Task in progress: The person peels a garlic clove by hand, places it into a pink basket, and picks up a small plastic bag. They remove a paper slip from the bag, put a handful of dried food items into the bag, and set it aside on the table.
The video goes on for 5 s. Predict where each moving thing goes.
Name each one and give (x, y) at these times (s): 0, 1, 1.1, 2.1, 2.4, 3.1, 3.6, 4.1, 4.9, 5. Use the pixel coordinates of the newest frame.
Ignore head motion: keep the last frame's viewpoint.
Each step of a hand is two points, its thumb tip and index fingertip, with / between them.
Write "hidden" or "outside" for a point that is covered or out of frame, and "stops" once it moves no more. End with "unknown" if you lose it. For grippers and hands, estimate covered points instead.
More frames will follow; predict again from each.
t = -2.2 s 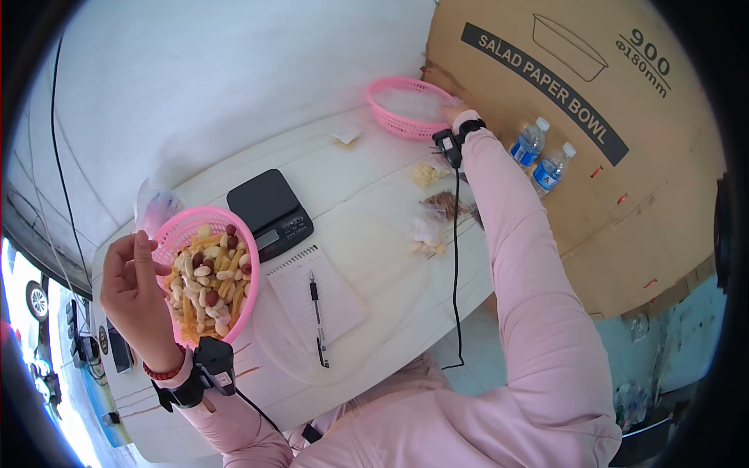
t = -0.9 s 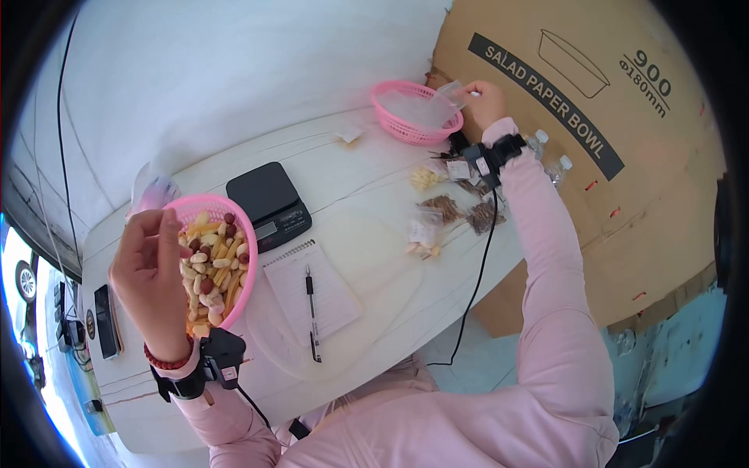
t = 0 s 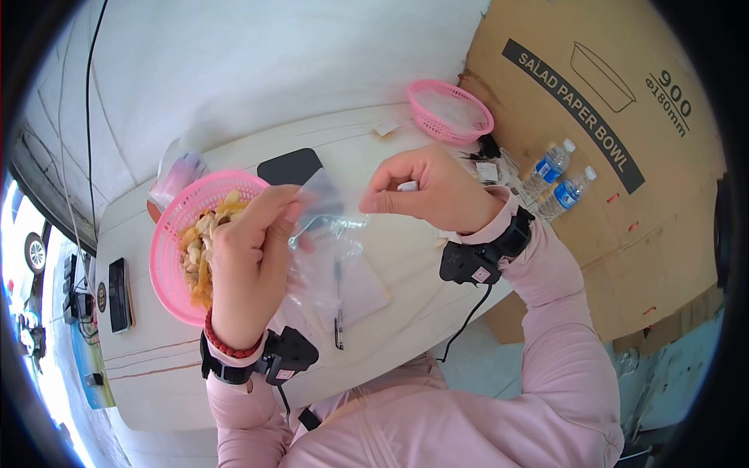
empty clear zip bag: (324, 240) (451, 103) (452, 105) (449, 109) (451, 106) hidden hidden hidden hidden hidden
clear zip bag of yellow dried strips: (385, 128) (385, 128) (385, 128) (385, 128) (385, 128) (385, 128) (384, 129) (345, 92) (245, 176) (255, 178)
white lined paper slip: (385, 125) (385, 125) (385, 125) (385, 125) (385, 125) (385, 125) (367, 115) (338, 99) (248, 160) (257, 161)
left hand: (293, 209)/(305, 206) (248, 189)/(247, 193) (252, 190)/(251, 195) (263, 210)/(254, 214) (269, 212)/(260, 217) (204, 190)/(200, 196) (177, 194)/(175, 203) (193, 195)/(194, 197) (249, 221)/(237, 169) (255, 225)/(244, 173)
right hand: (368, 207)/(370, 204) (465, 108)/(465, 115) (467, 106)/(470, 116) (455, 128)/(456, 122) (463, 121)/(469, 114) (420, 112)/(428, 112) (391, 143)/(392, 140) (359, 95)/(361, 99) (337, 112)/(328, 101) (338, 116)/(329, 105)

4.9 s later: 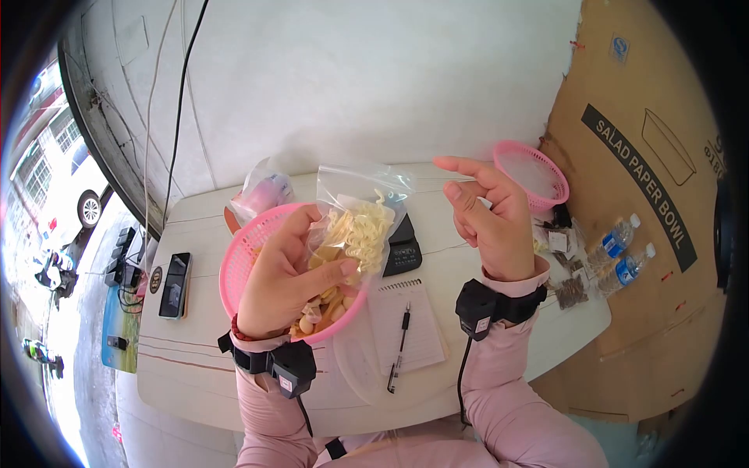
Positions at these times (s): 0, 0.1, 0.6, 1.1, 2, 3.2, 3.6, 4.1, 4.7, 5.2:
clear zip bag of yellow dried strips: (355, 225) (363, 228) (379, 244) (377, 224) (367, 237) (328, 231) (337, 238) (310, 229) (256, 246) (234, 238)
white lined paper slip: (357, 208) (365, 211) (377, 225) hidden hidden (344, 224) (353, 229) (353, 217) (320, 234) (337, 237)
crumpled white paper wad: hidden hidden (484, 231) (418, 237) (421, 228) (409, 222) (414, 221) (391, 219) (368, 216) (398, 216)
left hand: (352, 268)/(345, 214) (357, 273)/(351, 220) (358, 258)/(347, 220) (393, 263)/(369, 250) (345, 250)/(332, 263) (320, 263)/(303, 197) (326, 270)/(314, 204) (285, 257)/(274, 205) (234, 262)/(246, 210) (206, 267)/(222, 204)
right hand: (451, 185)/(441, 169) (452, 188)/(440, 173) (449, 234)/(446, 237) (384, 245)/(391, 249) (390, 223)/(408, 240) (371, 227)/(366, 215) (375, 225)/(372, 221) (373, 207)/(373, 213) (342, 219)/(346, 223) (362, 223)/(367, 229)

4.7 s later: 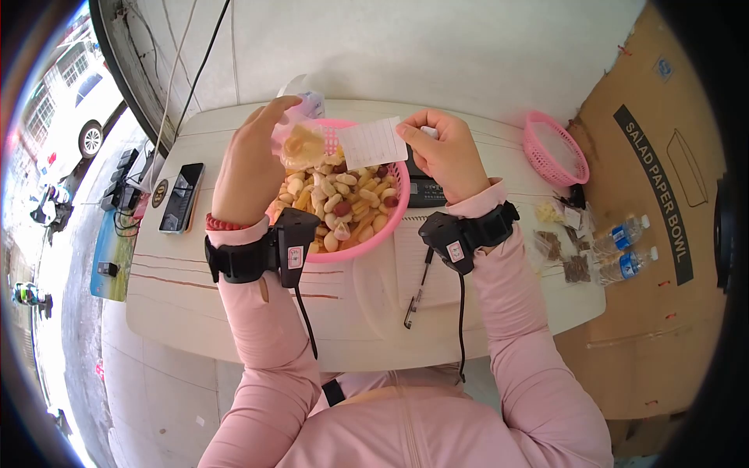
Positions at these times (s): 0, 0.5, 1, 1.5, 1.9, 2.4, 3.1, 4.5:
clear zip bag of yellow dried strips: (301, 144) (282, 129) (301, 119) (424, 123) (452, 156) (454, 172) (552, 135) hidden
white lined paper slip: (372, 143) (393, 148) (433, 143) (500, 160) (510, 197) hidden hidden hidden
crumpled white paper wad: (428, 132) (459, 138) (488, 145) (516, 153) (523, 169) (506, 176) hidden hidden
left hand: (272, 157)/(299, 103) (241, 157)/(279, 87) (277, 141)/(283, 80) (403, 132)/(388, 84) (430, 149)/(423, 101) (424, 135)/(436, 116) (381, 102)/(385, 93) (393, 114)/(398, 110)
right hand: (402, 130)/(403, 136) (425, 136)/(426, 144) (467, 135)/(466, 145) (489, 138)/(489, 139) (502, 155)/(485, 151) (483, 175)/(477, 178) (555, 141)/(557, 149) (559, 215)/(567, 228)

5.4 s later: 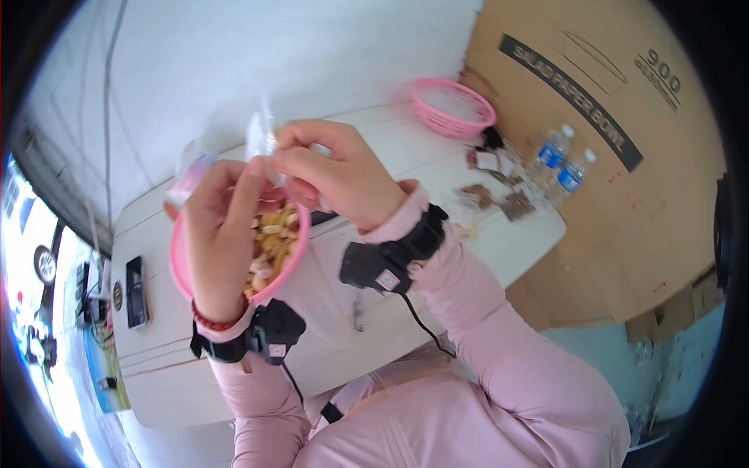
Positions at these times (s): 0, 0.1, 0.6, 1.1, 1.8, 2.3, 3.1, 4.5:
clear zip bag of pale dried bits: (261, 140) (250, 154) (220, 193) (260, 168) (254, 168) (226, 164) (207, 180) (310, 164)
white paper slip with handwriting: (259, 131) (246, 149) (234, 173) hidden hidden hidden hidden (342, 166)
crumpled white paper wad: (320, 151) (301, 169) (294, 200) (290, 206) (330, 191) (332, 178) hidden (382, 141)
left hand: (258, 166)/(268, 180) (242, 173)/(253, 197) (253, 200)/(241, 224) (263, 203)/(255, 171) (286, 188)/(284, 197) (279, 173)/(279, 196) (278, 180)/(274, 190) (349, 208)/(278, 120)
right hand: (281, 162)/(292, 182) (263, 183)/(273, 200) (262, 209)/(257, 226) (262, 221)/(271, 218) (300, 211)/(317, 204) (291, 204)/(309, 197) (302, 180)/(307, 196) (338, 145)/(344, 160)

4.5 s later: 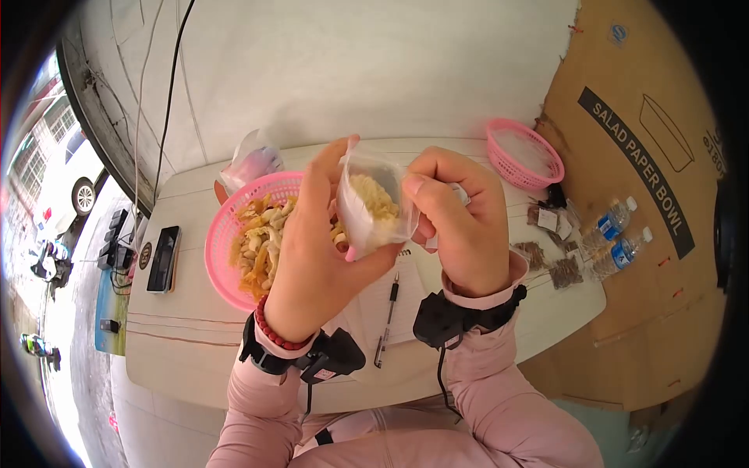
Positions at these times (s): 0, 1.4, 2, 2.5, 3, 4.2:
clear zip bag of pale dried bits: (374, 201) (259, 178) (244, 185) (231, 181) (219, 194) (239, 193)
white paper slip with handwriting: (408, 211) (441, 166) (427, 168) (418, 171) (410, 174) (408, 174)
crumpled white paper wad: (459, 195) (478, 164) (471, 165) (471, 168) (465, 170) (466, 172)
left hand: (404, 253)/(349, 141) (252, 201)/(247, 160) (249, 200)/(218, 162) (241, 177)/(213, 141) (199, 162)/(197, 146) (192, 157)/(228, 149)
right hand: (410, 187)/(412, 205) (450, 154)/(453, 161) (441, 152)/(445, 160) (435, 160)/(443, 164) (429, 163)/(436, 167) (428, 166)/(436, 168)

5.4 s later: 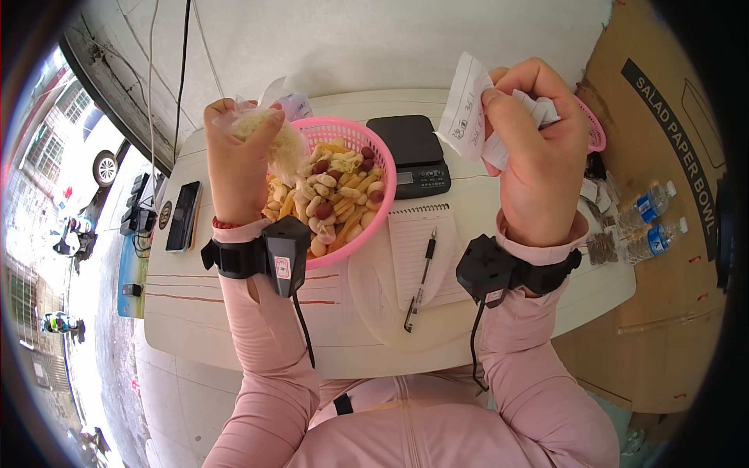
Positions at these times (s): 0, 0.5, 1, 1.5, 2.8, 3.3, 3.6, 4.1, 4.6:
clear zip bag of pale dried bits: (272, 139) (268, 139) (277, 140) (273, 141) (249, 142) (258, 154) (276, 161) (285, 141) (270, 146)
white paper slip with handwriting: (465, 108) (466, 124) (363, 176) (341, 187) (322, 149) (329, 151) (312, 153) (322, 126) (311, 139)
crumpled white paper wad: (536, 112) (528, 108) (385, 142) (367, 154) (331, 116) (337, 115) (314, 108) (336, 90) (320, 99)
left hand: (270, 106)/(249, 101) (237, 100)/(242, 98) (226, 103)/(252, 97) (187, 118)/(245, 105) (204, 129)/(209, 134) (228, 123)/(225, 122) (257, 120)/(250, 118) (262, 126)/(250, 108) (252, 129)/(245, 131)
right hand: (489, 100)/(503, 103) (473, 94)/(488, 100) (337, 150)/(340, 148) (324, 154)/(316, 155) (292, 131)/(302, 136) (297, 137)/(305, 130) (271, 137)/(283, 122) (291, 108)/(302, 107) (280, 124)/(284, 119)

